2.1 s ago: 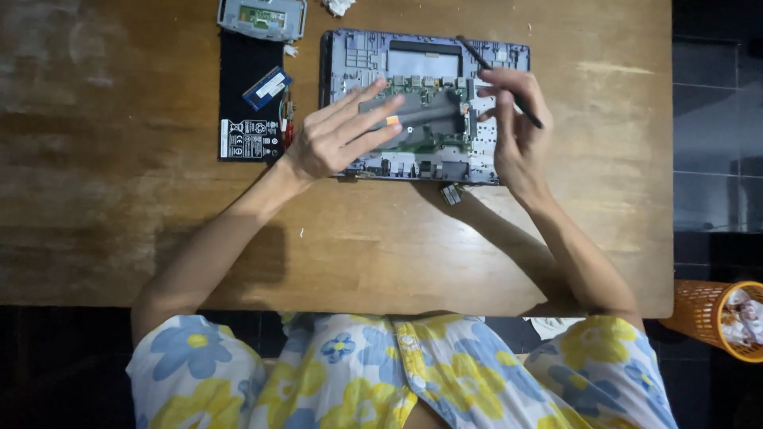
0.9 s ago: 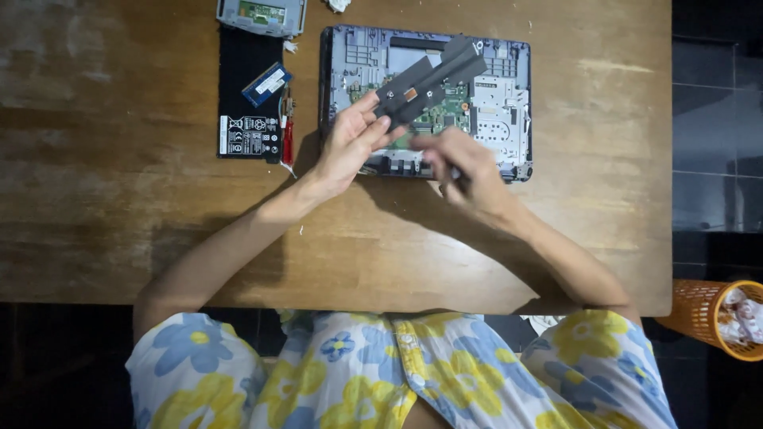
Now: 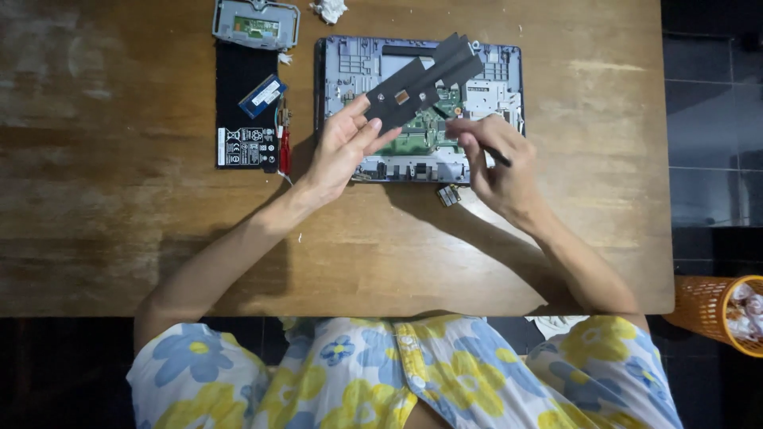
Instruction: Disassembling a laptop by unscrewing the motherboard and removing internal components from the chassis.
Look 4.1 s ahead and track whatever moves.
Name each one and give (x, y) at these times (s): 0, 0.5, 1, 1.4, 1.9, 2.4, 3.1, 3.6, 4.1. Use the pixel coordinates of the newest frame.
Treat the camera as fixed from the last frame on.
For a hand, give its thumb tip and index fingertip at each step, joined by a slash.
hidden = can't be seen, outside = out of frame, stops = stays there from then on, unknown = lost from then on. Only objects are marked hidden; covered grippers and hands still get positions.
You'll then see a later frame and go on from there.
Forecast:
metal heatsink plate with copper pipe: (420, 86) (416, 95) (425, 98) (417, 91) (404, 86) (317, 43) (209, 65) (270, 122) (310, 134)
thin black brush: (470, 135) (500, 99) (447, 147) (427, 159) (461, 143) (455, 128) (290, 99) (295, 95) (295, 95)
left hand: (381, 120)/(391, 90) (381, 129)/(388, 97) (387, 129)/(397, 101) (374, 128)/(385, 101) (366, 119)/(374, 88) (297, 97)/(296, 64) (203, 104)/(190, 95) (221, 119)/(242, 129) (268, 122)/(271, 110)
right hand: (463, 133)/(445, 128) (501, 104)/(485, 93) (438, 150)/(421, 144) (422, 165)/(407, 154) (458, 149)/(441, 135) (456, 121)/(437, 117) (316, 140)/(303, 129) (352, 16)/(334, 10) (306, 33)/(295, 19)

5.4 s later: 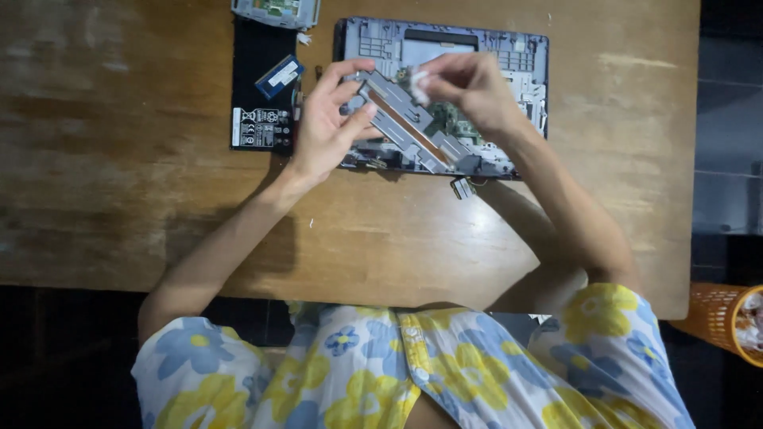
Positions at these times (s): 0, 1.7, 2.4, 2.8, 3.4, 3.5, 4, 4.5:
metal heatsink plate with copper pipe: (409, 125) (325, 85) (438, 80) (435, 80) (426, 82) (429, 82) (437, 88) (432, 90)
crumpled white tissue: (420, 86) (357, 2) (367, 7) stops
left hand: (378, 108)/(368, 66) (292, 86)/(268, 55) (383, 76)/(382, 52) (379, 79)/(377, 60) (368, 82)/(364, 65) (369, 82)/(368, 63) (360, 89)/(369, 73) (363, 97)/(376, 88)
right hand: (419, 91)/(415, 86) outside (482, 80)/(479, 57) (485, 76)/(481, 49) (498, 84)/(481, 50) (483, 80)/(478, 45) (479, 82)/(479, 66) (473, 88)/(476, 68)

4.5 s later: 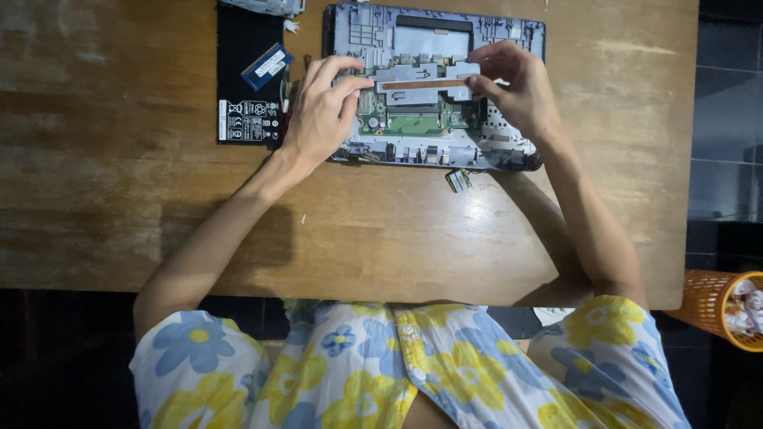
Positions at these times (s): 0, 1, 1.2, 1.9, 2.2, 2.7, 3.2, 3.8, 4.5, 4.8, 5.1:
red-handled screwdriver: (286, 105) (286, 105) (286, 105) (286, 105) (286, 105) (286, 105) (290, 115) (379, 122) (403, 106) stops
left hand: (355, 92)/(369, 82) (408, 135)/(415, 100) (412, 141)/(415, 100) (280, 77)/(283, 73) (277, 73)/(289, 60) (281, 61)/(276, 58) (292, 129)/(273, 112) (379, 124)/(383, 96) (388, 102)/(388, 95) stops
right hand: (469, 81)/(472, 60) (473, 99)/(464, 92) (476, 101)/(462, 91) (487, 110)/(480, 90) (495, 101)/(483, 82) (521, 120)/(503, 112) (519, 126)/(500, 121) (433, 134)/(419, 120) (404, 138)/(415, 118) stops

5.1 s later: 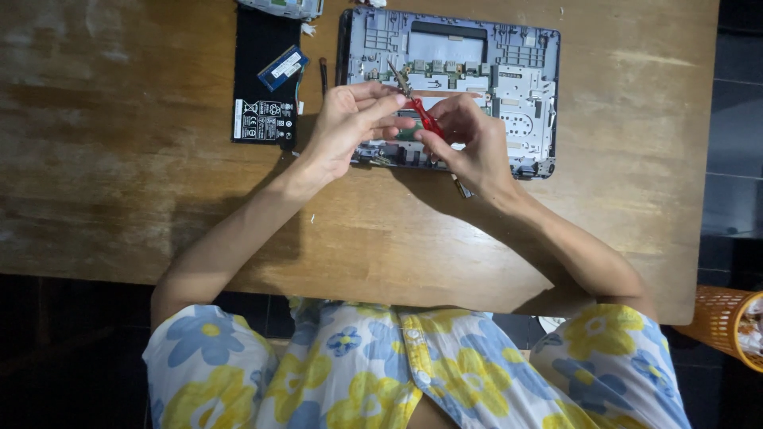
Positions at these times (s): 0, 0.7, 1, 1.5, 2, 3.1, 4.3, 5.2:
red-handled screwdriver: (418, 106) (420, 105) (428, 103) (430, 114) (437, 106) (455, 88) (460, 88) (378, 44)
left hand: (403, 99)/(406, 99) (394, 99)/(394, 81) (396, 87)/(398, 63) (403, 97)/(403, 87) (407, 97)/(407, 95) (393, 84)/(399, 79) (383, 78)/(385, 49) (377, 106)/(386, 84)
right hand: (414, 137)/(427, 116) (427, 123)/(437, 124) (440, 118)/(448, 122) (441, 125)/(446, 123) (446, 129)/(451, 126) (462, 121)/(469, 115) (476, 114)/(486, 108) (414, 68)/(418, 61)

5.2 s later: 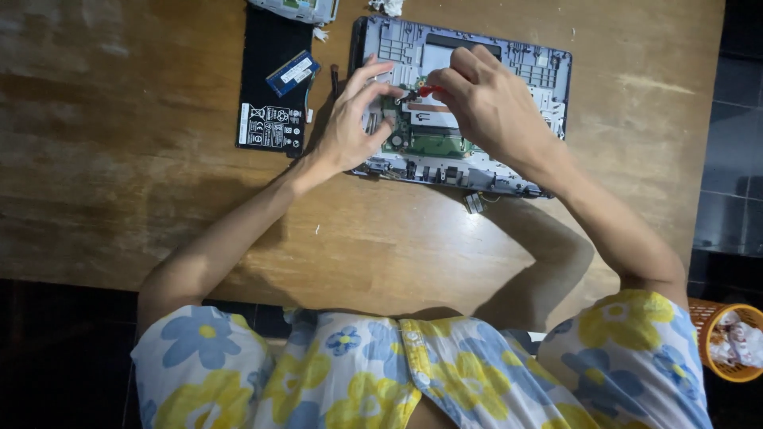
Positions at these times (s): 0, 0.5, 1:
red-handled screwdriver: (426, 91) (418, 89) (404, 75)
left hand: (390, 119)/(400, 98) (391, 119)/(401, 95) (411, 113)/(400, 73)
right hand: (433, 88)/(437, 81) (426, 84)/(439, 83) (394, 64)/(448, 88)

